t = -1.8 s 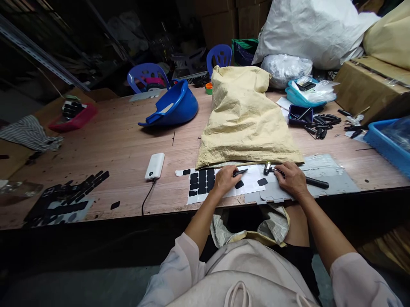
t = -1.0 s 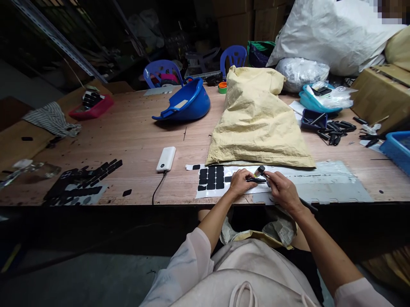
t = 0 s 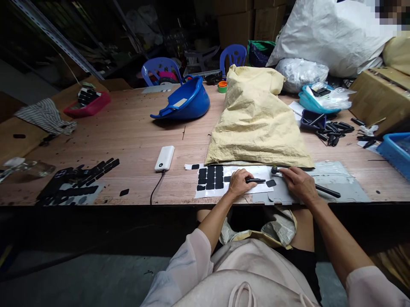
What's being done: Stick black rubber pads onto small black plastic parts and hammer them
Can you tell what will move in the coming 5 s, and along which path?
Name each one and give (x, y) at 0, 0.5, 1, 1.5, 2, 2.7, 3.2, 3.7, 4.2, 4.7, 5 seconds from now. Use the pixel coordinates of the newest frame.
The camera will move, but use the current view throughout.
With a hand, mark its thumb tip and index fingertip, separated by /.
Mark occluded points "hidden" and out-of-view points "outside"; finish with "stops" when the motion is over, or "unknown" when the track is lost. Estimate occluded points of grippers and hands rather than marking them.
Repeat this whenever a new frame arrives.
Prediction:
small hammer with black handle: (305, 182) (303, 183) (302, 182) (302, 182) (302, 181) (302, 182) (302, 182) (303, 183) (282, 194) (291, 193) (305, 183)
left hand: (255, 184)/(253, 180) (258, 187)/(256, 187) (258, 223)/(258, 224) (231, 162)/(234, 159) (236, 156)/(238, 152) (263, 157)/(258, 158) (252, 177)/(252, 174) (253, 184)/(253, 180) stops
right hand: (283, 174)/(278, 170) (282, 174)/(279, 171) (282, 174)/(279, 171) (281, 174)/(279, 171) (281, 174)/(279, 172) (281, 174)/(279, 172) (281, 174)/(279, 172) (281, 174)/(278, 171) (264, 184)/(257, 177) (273, 182)/(266, 174) (283, 175)/(279, 171)

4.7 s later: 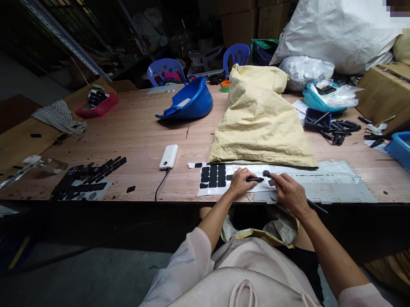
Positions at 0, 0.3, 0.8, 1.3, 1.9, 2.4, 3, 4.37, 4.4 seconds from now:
small hammer with black handle: (293, 193) (308, 183) (307, 183) (307, 183) (306, 183) (306, 184) (306, 183) (290, 192) (289, 194)
small black plastic part: (255, 179) (255, 180) (255, 181) (255, 221) hidden hidden hidden hidden hidden
small black plastic part: hidden hidden hidden hidden hidden hidden (243, 160) (257, 179) (256, 179)
left hand: (256, 183)/(257, 179) (256, 185)/(256, 178) (258, 184)/(257, 181) (257, 227)/(258, 224) (235, 160)/(237, 158) (245, 148)/(243, 142) (244, 165)/(244, 163) (256, 182)/(255, 179) (256, 182)/(255, 179)
right hand: (275, 181)/(268, 173) (285, 174)/(282, 170) (286, 174)/(283, 171) (286, 174)/(283, 172) (285, 174)/(283, 172) (285, 174)/(283, 172) (285, 174)/(283, 172) (272, 182)/(265, 174) (271, 182)/(264, 175)

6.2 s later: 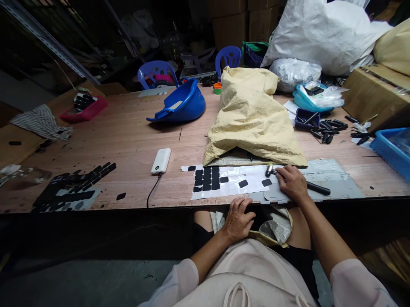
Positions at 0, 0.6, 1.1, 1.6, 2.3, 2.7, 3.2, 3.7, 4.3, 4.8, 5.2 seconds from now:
small hammer with black handle: (297, 181) (297, 182) (297, 182) (297, 181) (277, 192) (283, 192) (294, 181) stops
small black plastic part: hidden hidden (245, 170) (248, 179) (245, 180) (249, 180) (248, 180) (261, 218) hidden hidden hidden
left hand: (252, 220)/(255, 216) (251, 156)/(248, 156) (246, 173)/(246, 170) (249, 184)/(248, 179) (250, 183)/(249, 180) (250, 183)/(249, 179) (250, 183)/(249, 179) (260, 219)/(260, 215) (251, 174)/(253, 175) (253, 143)/(254, 138) (258, 145)/(254, 147)
right hand: (277, 173)/(275, 170) (276, 173)/(274, 171) (277, 174)/(274, 171) (278, 173)/(275, 170) (260, 183)/(253, 176) (266, 182)/(260, 175) (275, 173)/(272, 170) stops

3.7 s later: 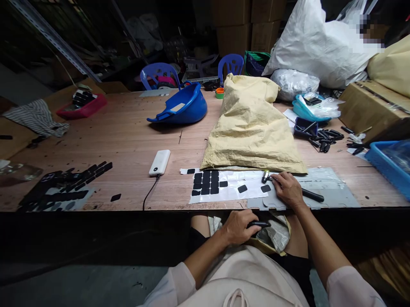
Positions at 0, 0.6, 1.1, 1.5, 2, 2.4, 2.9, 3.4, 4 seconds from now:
small hammer with black handle: (293, 188) (293, 188) (293, 188) (292, 187) (292, 188) (292, 188) (293, 187) (286, 193) (275, 201)
left hand: (257, 226)/(257, 221) (250, 179)/(252, 181) (253, 149)/(254, 144) (257, 151)/(254, 152) (257, 166)/(254, 168) (248, 190)/(248, 187) stops
right hand: (273, 180)/(270, 176) (272, 180)/(269, 177) (272, 180)/(269, 178) (272, 181)/(269, 177) (272, 181)/(269, 177) (272, 180)/(270, 178) (273, 180)/(270, 177) (273, 179)/(268, 174) (258, 188)/(254, 183)

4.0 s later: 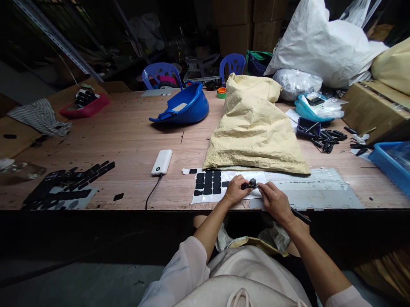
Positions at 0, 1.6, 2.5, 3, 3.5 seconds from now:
small hammer with black handle: (279, 201) (313, 193) stops
right hand: (261, 188)/(256, 183) (319, 176)/(321, 168) unknown

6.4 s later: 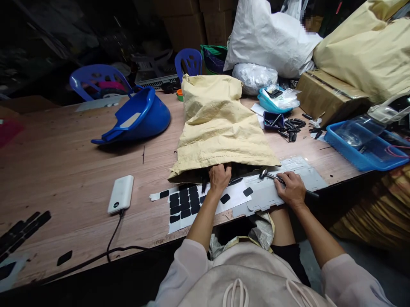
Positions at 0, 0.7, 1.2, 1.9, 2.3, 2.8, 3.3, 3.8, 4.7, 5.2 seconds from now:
small hammer with black handle: (288, 184) (289, 185) (268, 210) (266, 209) (275, 199) (280, 187) (279, 187) (280, 188) (279, 188) (270, 209)
small black plastic part: (235, 181) (233, 189) (235, 191) (236, 191) (236, 190) (235, 191) (246, 231) hidden hidden hidden
small black plastic part: (204, 184) (204, 184) (204, 184) (204, 184) (204, 184) (204, 184) (204, 184) (206, 188) (238, 194) (238, 193)
left hand: (227, 166)/(227, 168) (233, 193)/(233, 190) (235, 195)/(235, 192) (237, 194)/(236, 191) (236, 194)/(236, 192) (235, 195)/(235, 191) (244, 235)/(246, 233) (213, 191)/(212, 190) (239, 197)/(239, 193) (240, 197)/(239, 193)
right hand: (277, 179)/(277, 175) (277, 178)/(276, 177) (259, 201)/(253, 192) (257, 200)/(249, 190) (265, 190)/(260, 181) (268, 183)/(265, 178) (268, 183)/(265, 178) (268, 183)/(265, 177) (268, 182)/(265, 177) (260, 199)/(254, 190)

